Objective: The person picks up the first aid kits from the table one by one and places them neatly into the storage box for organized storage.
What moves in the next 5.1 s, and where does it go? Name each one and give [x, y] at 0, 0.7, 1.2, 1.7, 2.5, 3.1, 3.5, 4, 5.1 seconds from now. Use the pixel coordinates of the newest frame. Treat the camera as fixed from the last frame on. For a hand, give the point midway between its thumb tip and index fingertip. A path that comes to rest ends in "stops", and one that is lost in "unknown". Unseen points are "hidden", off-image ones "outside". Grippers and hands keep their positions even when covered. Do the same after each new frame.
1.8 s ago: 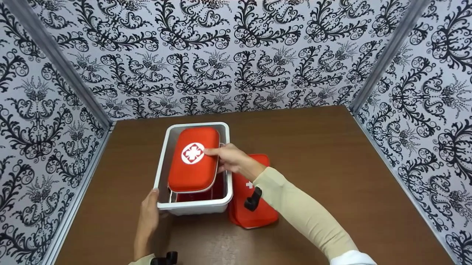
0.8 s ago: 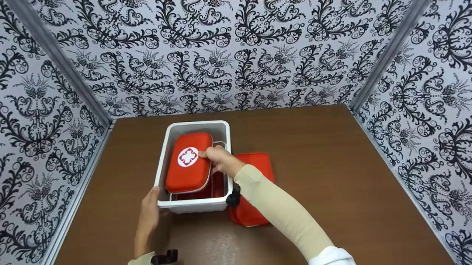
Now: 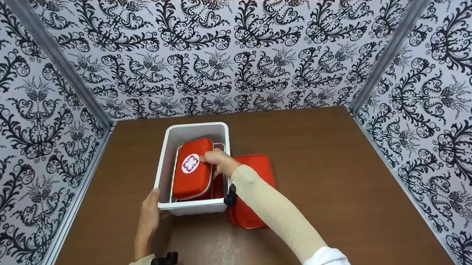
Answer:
small red first aid case with round emblem: [192, 168] [194, 170] [201, 174] stops
right hand: [202, 161] [204, 165] [203, 162] [202, 165] [209, 157] [229, 165] [243, 169] [255, 174] [270, 182]

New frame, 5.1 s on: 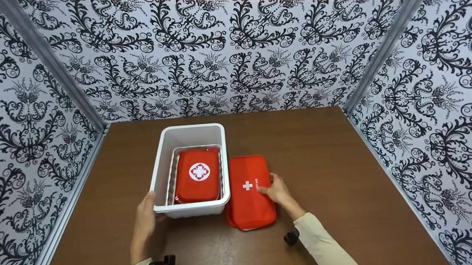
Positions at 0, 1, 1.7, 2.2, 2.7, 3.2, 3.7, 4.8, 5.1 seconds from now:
large red first aid pouch with white cross: [251, 192] [251, 192] [251, 192] [250, 192] [251, 194] [253, 194] [255, 194] [257, 185] [257, 183]

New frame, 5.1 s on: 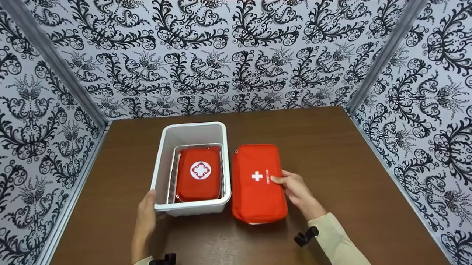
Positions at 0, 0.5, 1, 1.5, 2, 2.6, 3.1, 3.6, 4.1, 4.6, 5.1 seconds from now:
large red first aid pouch with white cross: [259, 183] [261, 181] [265, 178] [261, 174] [247, 173] [232, 170] [217, 168] [206, 166] [198, 165] [193, 163] [189, 162]
right hand: [273, 176] [275, 173] [280, 170] [276, 166] [262, 164] [248, 161] [234, 160] [223, 157] [215, 157] [208, 154] [203, 154]

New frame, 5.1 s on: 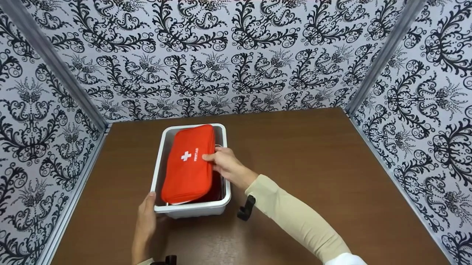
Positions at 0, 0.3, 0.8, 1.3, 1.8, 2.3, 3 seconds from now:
right hand: [203, 155] [201, 157] [201, 162] [199, 166] [208, 170] [204, 170] [214, 158]

